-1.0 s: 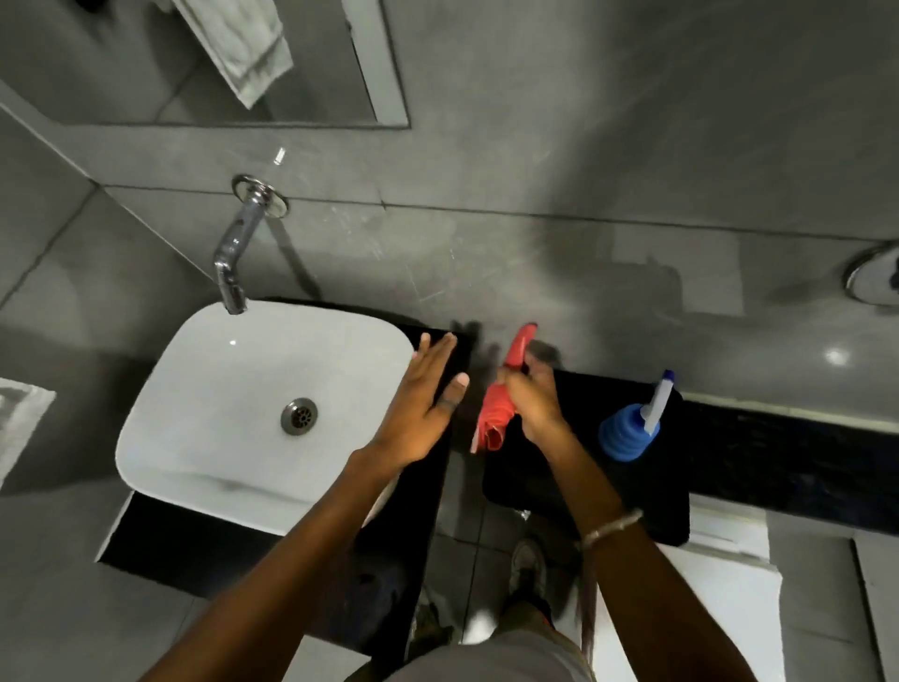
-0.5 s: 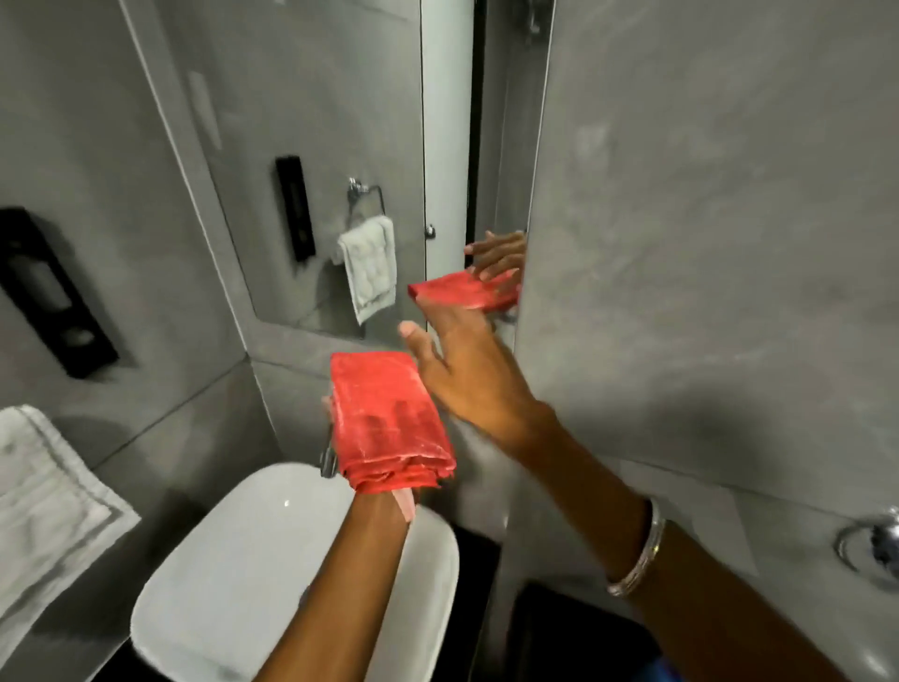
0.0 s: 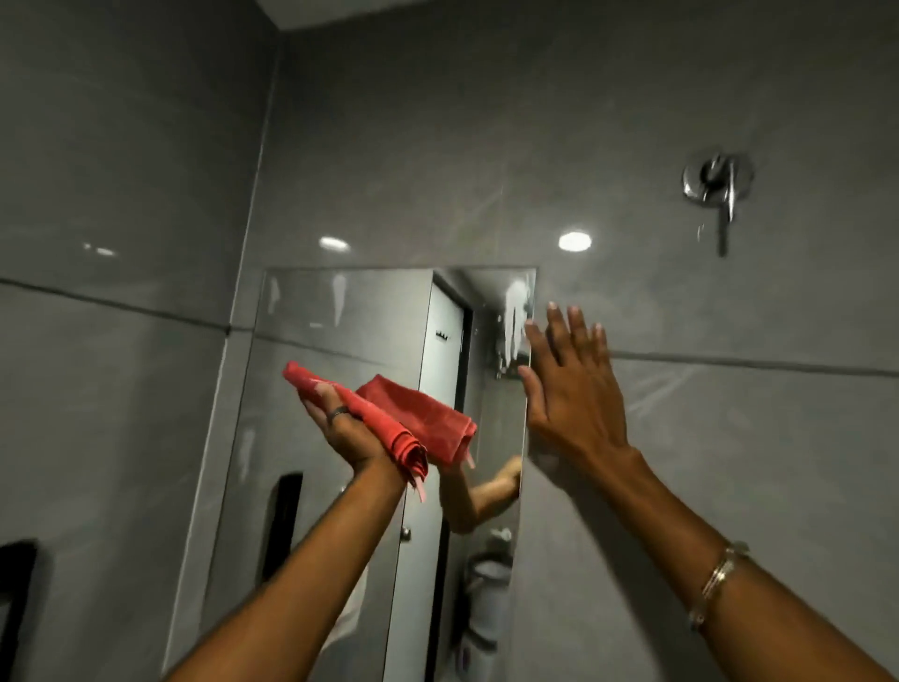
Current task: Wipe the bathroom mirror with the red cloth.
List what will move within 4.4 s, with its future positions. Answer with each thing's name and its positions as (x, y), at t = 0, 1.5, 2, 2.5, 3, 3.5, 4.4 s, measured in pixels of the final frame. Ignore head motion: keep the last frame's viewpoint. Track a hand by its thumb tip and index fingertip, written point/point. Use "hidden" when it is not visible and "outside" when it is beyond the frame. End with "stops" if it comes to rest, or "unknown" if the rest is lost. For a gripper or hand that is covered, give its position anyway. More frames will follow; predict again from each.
red folded cloth: (362, 413) (499, 417) (494, 440) (444, 325) (338, 319) (279, 319) (247, 461)
left hand: (317, 387)/(298, 379) (539, 394)/(513, 346) (537, 419)/(519, 367) (479, 308)/(469, 261) (351, 295)/(335, 255) (287, 291)/(273, 257) (267, 443)/(248, 406)
right hand: (521, 366)/(533, 313) (559, 390)/(579, 339) (562, 359)/(576, 308) (477, 249)/(475, 213) (369, 253)/(370, 216) (306, 264)/(324, 216) (272, 436)/(277, 379)

